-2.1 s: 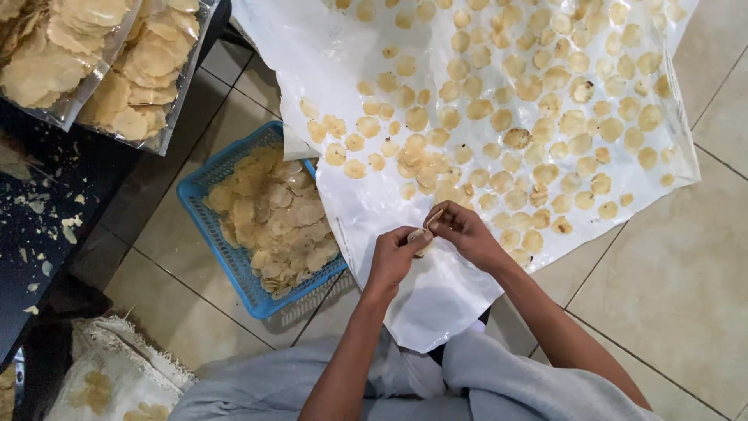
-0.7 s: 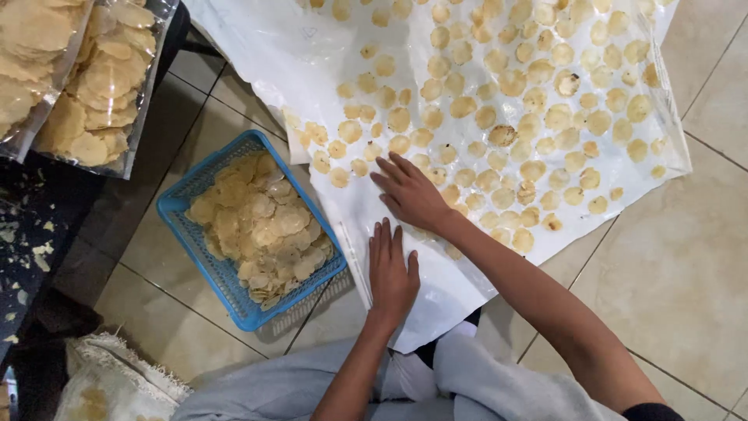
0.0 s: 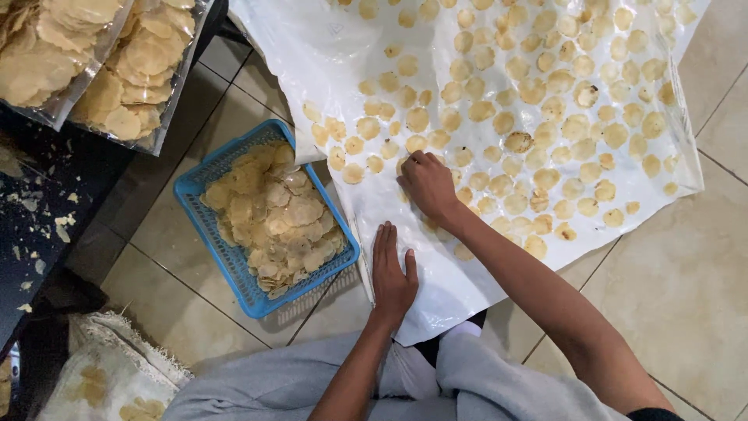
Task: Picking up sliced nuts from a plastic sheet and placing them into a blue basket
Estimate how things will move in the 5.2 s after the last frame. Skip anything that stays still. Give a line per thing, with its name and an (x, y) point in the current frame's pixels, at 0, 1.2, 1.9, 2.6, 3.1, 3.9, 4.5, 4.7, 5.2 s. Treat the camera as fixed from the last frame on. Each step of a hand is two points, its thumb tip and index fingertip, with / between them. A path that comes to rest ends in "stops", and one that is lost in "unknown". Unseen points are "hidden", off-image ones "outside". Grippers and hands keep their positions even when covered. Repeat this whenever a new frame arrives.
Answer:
pile of pale yellow nut slices: hidden hidden (423, 235) (440, 227) stops
right hand: (401, 179)/(408, 173) (409, 206)/(413, 201) (423, 208)/(428, 206) (432, 182)/(433, 180) (436, 175)/(445, 153) (463, 168)/(470, 147) (446, 170)/(447, 163) (451, 181)/(451, 166) (438, 184)/(436, 163)

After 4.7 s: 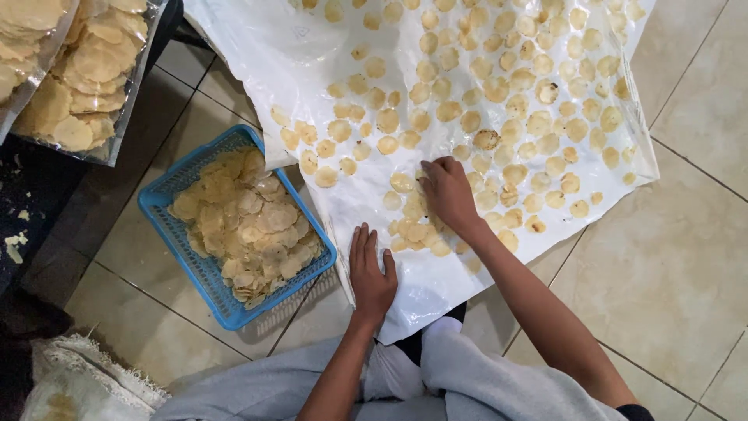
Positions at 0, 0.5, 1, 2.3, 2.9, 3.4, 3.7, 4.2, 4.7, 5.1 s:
pile of pale yellow nut slices: (415, 225) (415, 225) (410, 231) (404, 236) (415, 238) stops
right hand: (425, 181)/(424, 167) (412, 185)/(410, 164) (375, 219)/(368, 187) (410, 233)/(407, 229) (433, 202)/(438, 199) (439, 198)/(445, 195) (441, 198)/(443, 195) stops

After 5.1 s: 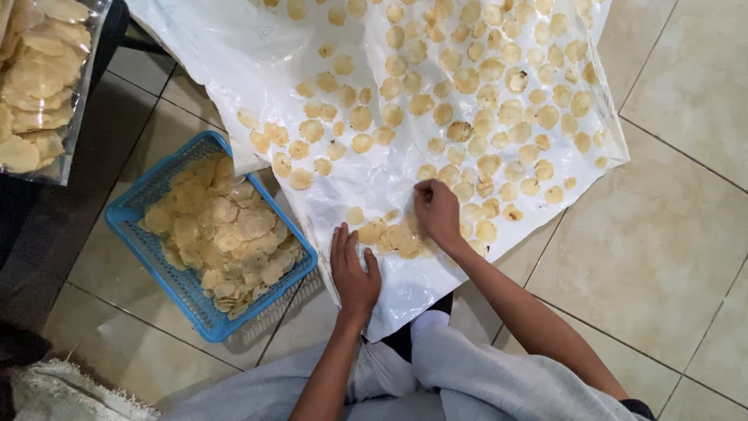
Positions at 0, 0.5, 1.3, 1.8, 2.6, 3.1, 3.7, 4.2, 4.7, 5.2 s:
pile of pale yellow nut slices: (392, 235) (378, 230) (408, 235) (423, 225) (405, 217) (403, 209) (380, 219) (359, 234) (358, 235) (387, 225)
left hand: (365, 249)/(356, 232) (377, 243)/(366, 215) (423, 263)/(400, 224) (433, 250)/(410, 217) (432, 250)/(423, 242) (403, 233)/(401, 232) (433, 221)/(425, 178) (393, 229)/(390, 216) (394, 231)/(389, 213) (396, 246)/(364, 219)
right hand: (417, 196)/(417, 190) (386, 262)/(383, 237) (441, 248)/(445, 230) (457, 244)/(458, 231) (454, 240)/(457, 225) (441, 231)/(437, 214) (422, 255)/(415, 260) (414, 224)/(421, 207) (421, 213)/(424, 207) (425, 209)/(433, 202)

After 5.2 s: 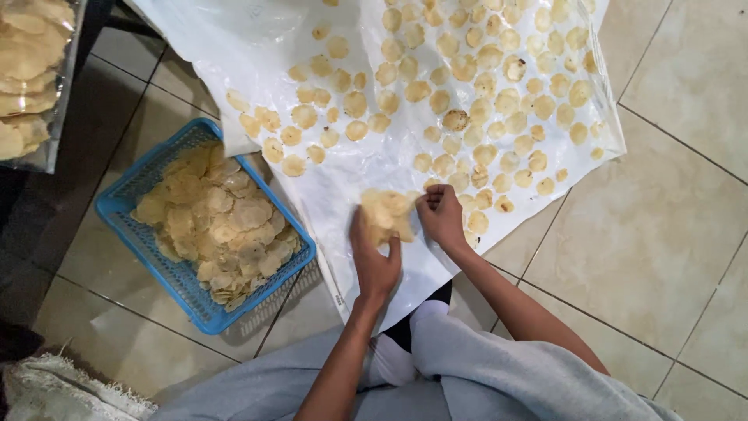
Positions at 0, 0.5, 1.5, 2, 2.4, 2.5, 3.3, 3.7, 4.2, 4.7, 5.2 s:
pile of pale yellow nut slices: (386, 215) (391, 217) (386, 224) (221, 222) hidden hidden hidden hidden hidden hidden hidden
left hand: (395, 236)/(362, 209) (365, 243)/(345, 226) (357, 251)/(348, 236) (359, 249)/(351, 236) (359, 253)/(350, 237) (370, 252)/(356, 234) (402, 228)/(397, 220) (402, 231)/(396, 230) (217, 272)/(179, 268) (372, 241)/(370, 223) (367, 221)/(356, 203)
right hand: (423, 199)/(431, 192) (418, 201)/(413, 194) (373, 229)/(378, 215) (221, 189)/(224, 186) (372, 180)/(374, 171) (414, 209)/(417, 192) (444, 220)/(433, 206) (415, 232)/(416, 224) (301, 254)/(278, 239) (442, 179)/(455, 156) (437, 178)/(456, 162)

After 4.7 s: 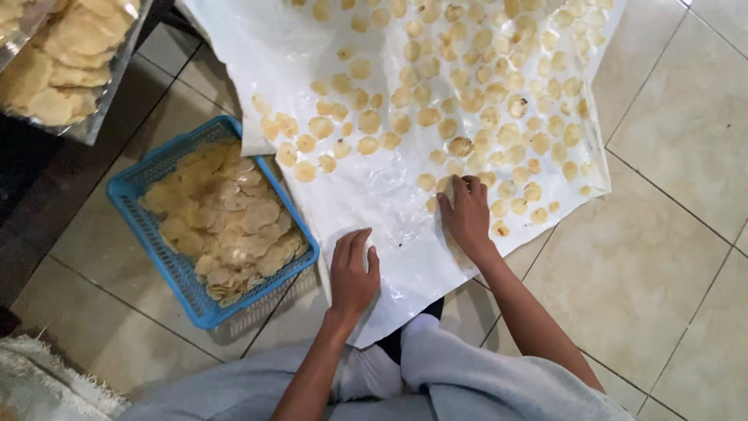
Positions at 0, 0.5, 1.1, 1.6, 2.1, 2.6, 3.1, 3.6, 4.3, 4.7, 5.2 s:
handful of pale yellow nut slices: hidden hidden (454, 183) (453, 182) (434, 188) (436, 205) (457, 208) (450, 224) (456, 238) stops
left hand: (370, 247)/(371, 230) (367, 229)/(358, 210) (366, 231)/(357, 212) (365, 232)/(357, 212) (364, 232)/(356, 212) (365, 233)/(357, 212) (364, 233)/(356, 213) (364, 233)/(356, 213) (365, 233)/(356, 213) (407, 268)/(381, 242) (288, 133)/(229, 131)
right hand: (440, 198)/(455, 178) (436, 197)/(455, 184) (451, 190)/(452, 185) (459, 175)/(456, 167) (431, 192)/(433, 183) (438, 212)/(436, 200) (452, 212)/(456, 196) (449, 230)/(451, 222) (456, 247)/(453, 234) (457, 242)/(460, 238) (448, 238)/(447, 237)

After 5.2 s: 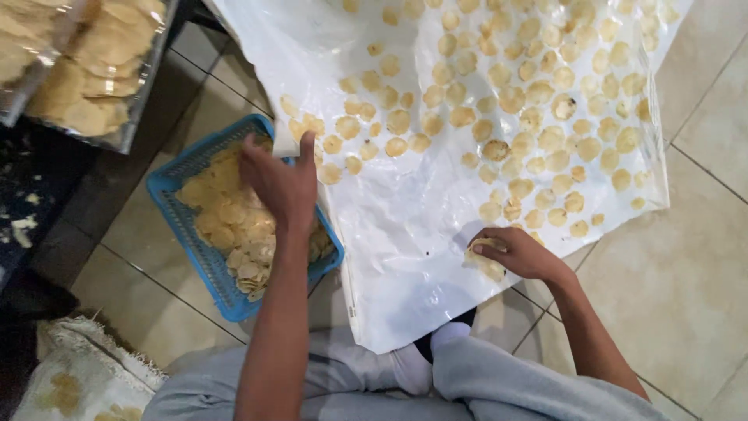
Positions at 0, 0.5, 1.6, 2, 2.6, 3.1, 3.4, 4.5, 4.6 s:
white plastic sheet: (459, 129) (472, 108) (460, 71) (461, 71) (462, 75) (464, 77) (464, 78) stops
handful of pale yellow nut slices: (483, 247) (458, 155) (328, 96) (332, 100) (337, 118) (360, 118) (377, 114) (354, 131) (357, 133)
left hand: (312, 137)/(254, 134) (307, 140)/(300, 129) (300, 106)/(295, 110) (305, 106)/(302, 106) (305, 111)/(305, 108) (293, 113)/(295, 105) (289, 112)/(295, 107) (298, 114)/(298, 108) (314, 117)/(295, 125)
right hand: (473, 250)/(472, 247) (451, 158)/(449, 151) (320, 98)/(308, 76) (315, 99)/(314, 92) (316, 117)/(323, 106) (358, 108)/(355, 109) (379, 99)/(373, 101) (333, 130)/(339, 111) (335, 136)/(338, 118)

